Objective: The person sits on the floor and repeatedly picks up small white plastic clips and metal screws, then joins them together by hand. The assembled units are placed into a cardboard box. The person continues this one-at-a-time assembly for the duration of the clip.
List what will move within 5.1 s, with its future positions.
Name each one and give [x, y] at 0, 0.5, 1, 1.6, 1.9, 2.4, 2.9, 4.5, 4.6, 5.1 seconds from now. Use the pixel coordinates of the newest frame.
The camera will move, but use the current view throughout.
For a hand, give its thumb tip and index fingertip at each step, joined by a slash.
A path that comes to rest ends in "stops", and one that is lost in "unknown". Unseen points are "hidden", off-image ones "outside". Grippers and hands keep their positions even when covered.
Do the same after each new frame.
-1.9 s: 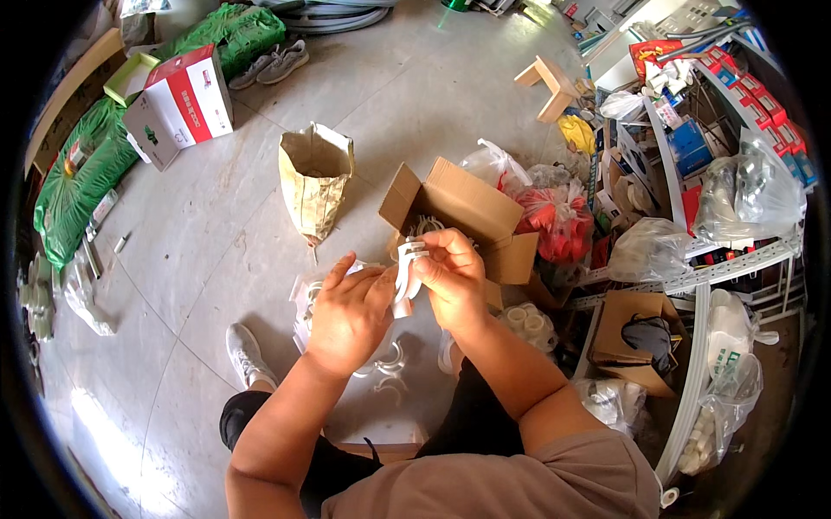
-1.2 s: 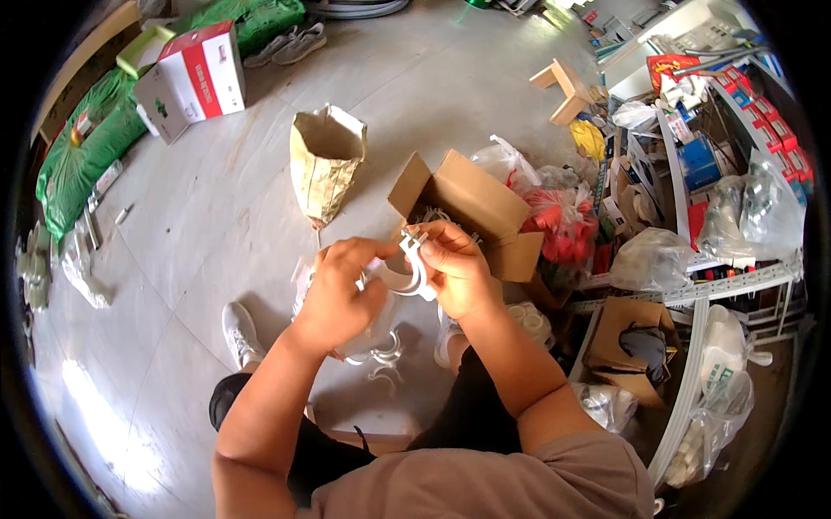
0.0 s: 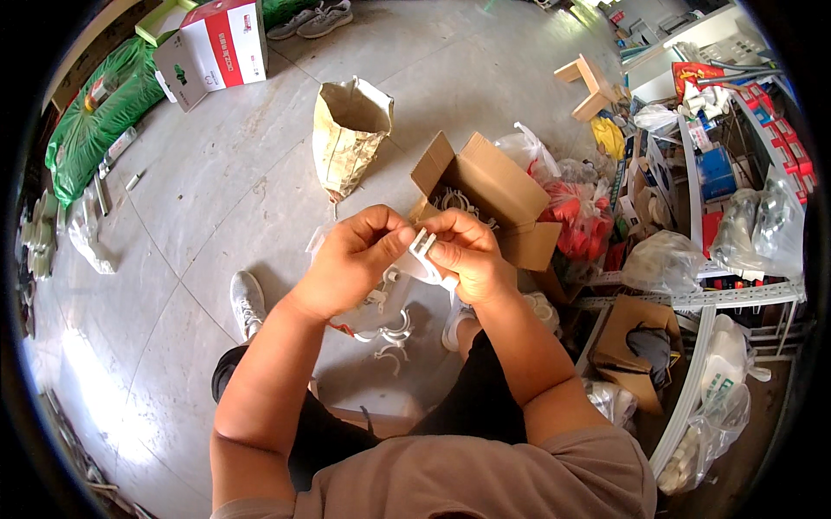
white plastic pipe clamp: [422, 261] [427, 259] [423, 263] [467, 197] hidden hidden hidden hidden hidden hidden
white plastic pipe clamp: hidden hidden hidden hidden hidden hidden [399, 240] [409, 240] [408, 239] [460, 210]
left hand: [408, 231]/[410, 237] [409, 235]/[410, 237] [411, 238]/[408, 243] [328, 173]/[336, 165] [302, 175]/[307, 167] [282, 172]/[287, 165] [324, 177]/[330, 176] [380, 211]/[377, 215] [379, 210]/[377, 214] [403, 232]/[401, 238]
right hand: [436, 240]/[428, 229] [440, 243]/[429, 229] [437, 249]/[424, 236] [478, 197]/[480, 187] [467, 211]/[469, 196] [347, 271]/[344, 264] [403, 250]/[393, 205] [413, 243]/[406, 208] [413, 240]/[406, 206] [474, 195]/[469, 173]

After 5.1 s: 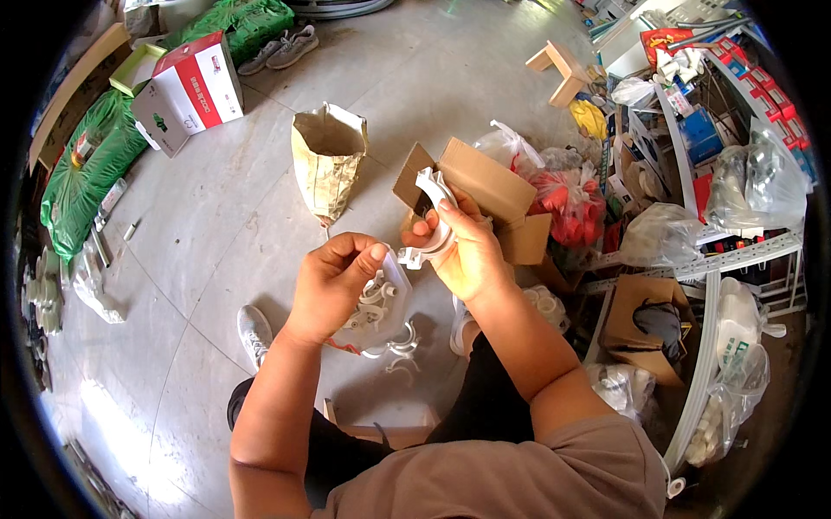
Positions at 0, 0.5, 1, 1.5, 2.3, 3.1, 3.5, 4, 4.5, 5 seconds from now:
white plastic pipe clamp: [435, 221] [430, 224] [397, 241] [392, 251] [393, 252] [402, 252] [404, 241] stops
left hand: [381, 250]/[382, 256] [389, 249]/[389, 242] [373, 240]/[378, 244] [371, 238]/[376, 246] [378, 251]/[377, 246] [381, 248]/[382, 250] [364, 239]/[368, 230] outside [480, 481]/[488, 415] [414, 250]/[409, 227]
right hand: [446, 204]/[439, 183] [444, 204]/[435, 186] [400, 256]/[402, 220] [397, 258]/[406, 241] [400, 254]/[401, 252] [404, 254]/[411, 243] [410, 251]/[415, 240] [421, 247]/[417, 239] [413, 246]/[410, 236] [413, 253]/[412, 235]

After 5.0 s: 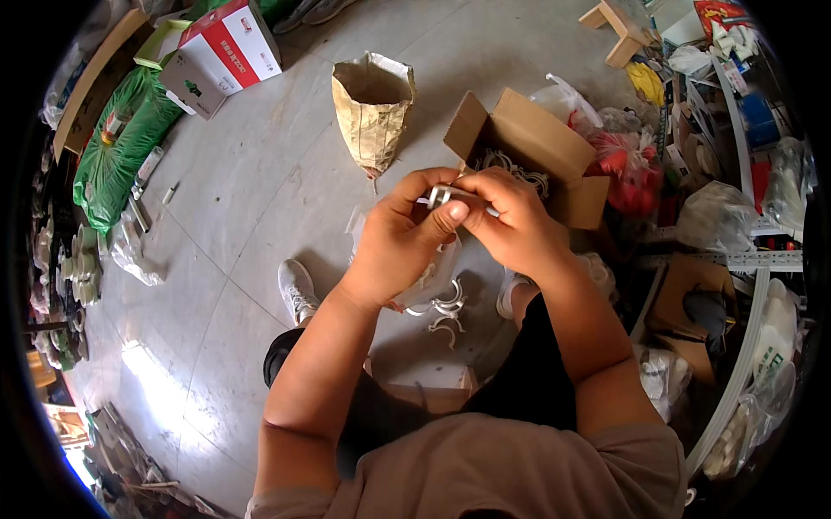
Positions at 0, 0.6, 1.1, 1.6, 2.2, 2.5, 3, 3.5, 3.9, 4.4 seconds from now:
white plastic pipe clamp: [448, 197] [437, 199] [428, 198] [387, 192] hidden hidden hidden hidden hidden hidden
left hand: [462, 207]/[458, 181] [431, 180]/[431, 177] [427, 181]/[424, 179] [412, 177]/[415, 180] [351, 153]/[362, 146] [319, 162]/[330, 150] [250, 188]/[260, 178] [275, 171]/[286, 160] [276, 184]/[287, 172] [280, 175]/[291, 164]
right hand: [460, 210]/[460, 190] [405, 498]/[344, 507] [390, 510]/[334, 513] [415, 289]/[401, 243] [494, 184]/[501, 165] [406, 234]/[413, 222] [382, 237]/[381, 223] [419, 243]/[415, 230] [388, 279]/[383, 276] [407, 227]/[409, 233]

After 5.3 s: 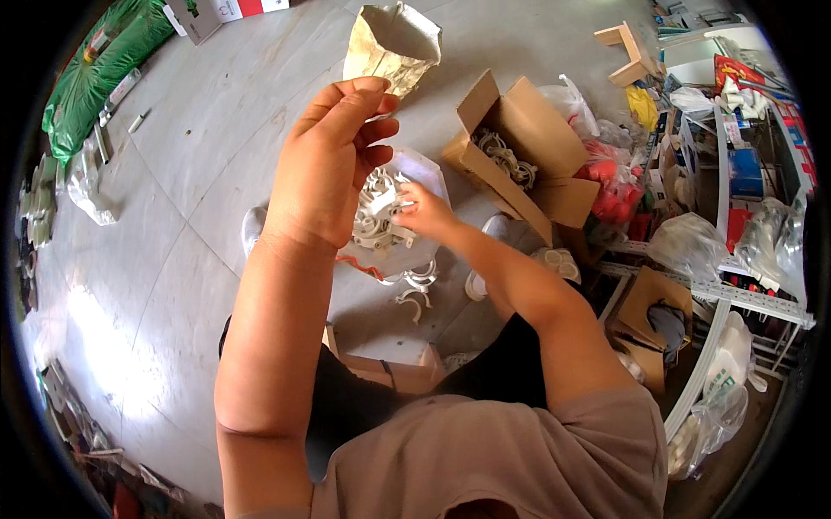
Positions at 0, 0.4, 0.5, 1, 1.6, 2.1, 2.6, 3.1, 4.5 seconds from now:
large white plastic pipe clamp: hidden hidden hidden [380, 230] [475, 161] [495, 130] [531, 171] [543, 167] [536, 167]
left hand: [369, 85]/[384, 87] [368, 100]/[386, 97] [368, 103]/[384, 100] [363, 95]/[375, 95] [422, 105]/[390, 88] [488, 154]/[488, 143] [445, 117]/[454, 119] [493, 163]/[499, 149] [479, 176]/[488, 154]
right hand: [398, 213]/[397, 198] [380, 247]/[383, 241] [379, 249]/[383, 240] [407, 223]/[413, 225] [506, 171]/[484, 177] [518, 161]/[515, 136] [582, 142]/[566, 124] [565, 134]/[549, 123] [570, 142]/[538, 124]

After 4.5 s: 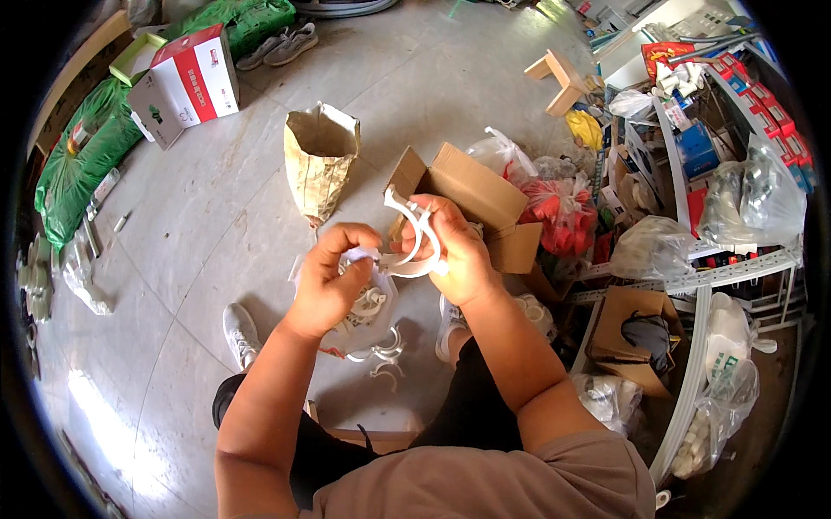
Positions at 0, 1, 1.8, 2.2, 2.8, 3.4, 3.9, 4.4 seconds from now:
large white plastic pipe clamp: [418, 243] [392, 257] [386, 261] [388, 264] [388, 275] [393, 276] stops
right hand: [446, 211]/[417, 204] [399, 255]/[390, 247] [392, 254]/[383, 250] [395, 252]/[385, 250] [395, 254]/[385, 251] [403, 251]/[388, 249] [408, 250]/[392, 250] [410, 249]/[395, 251]

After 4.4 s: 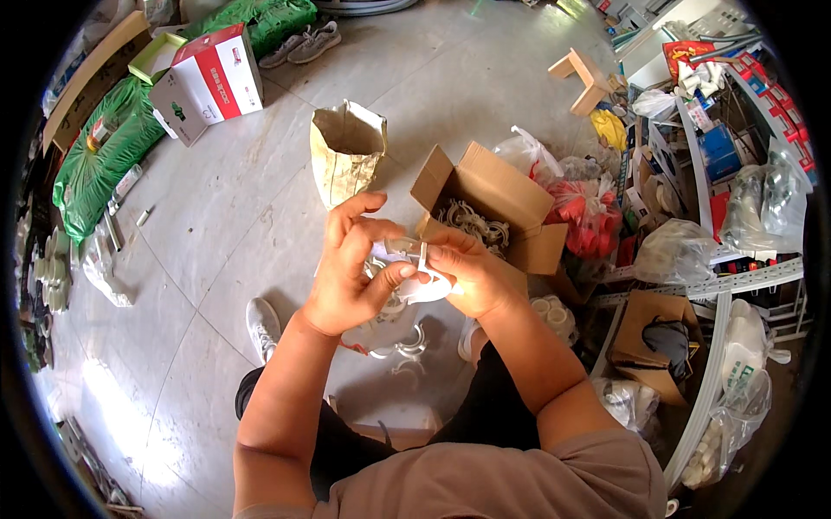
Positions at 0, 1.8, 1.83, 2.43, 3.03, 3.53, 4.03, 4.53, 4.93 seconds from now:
large white plastic pipe clamp: [422, 274] [418, 277] [417, 279] [417, 277] [418, 276] [421, 275] [424, 275] [441, 261] [470, 252]
left hand: [409, 263]/[404, 241] [406, 261]/[403, 248] [405, 261]/[401, 248] [401, 262]/[395, 245] [404, 260]/[399, 244] [407, 262]/[399, 246] [411, 262]/[398, 239] [361, 224]/[356, 201] [323, 240]/[325, 241]
right hand: [438, 249]/[422, 250] [427, 253]/[416, 251] [426, 253]/[414, 251] [429, 253]/[414, 250] [428, 249]/[415, 250] [429, 251]/[417, 249] [436, 251]/[421, 250] [462, 233]/[439, 234] [485, 226]/[470, 226]

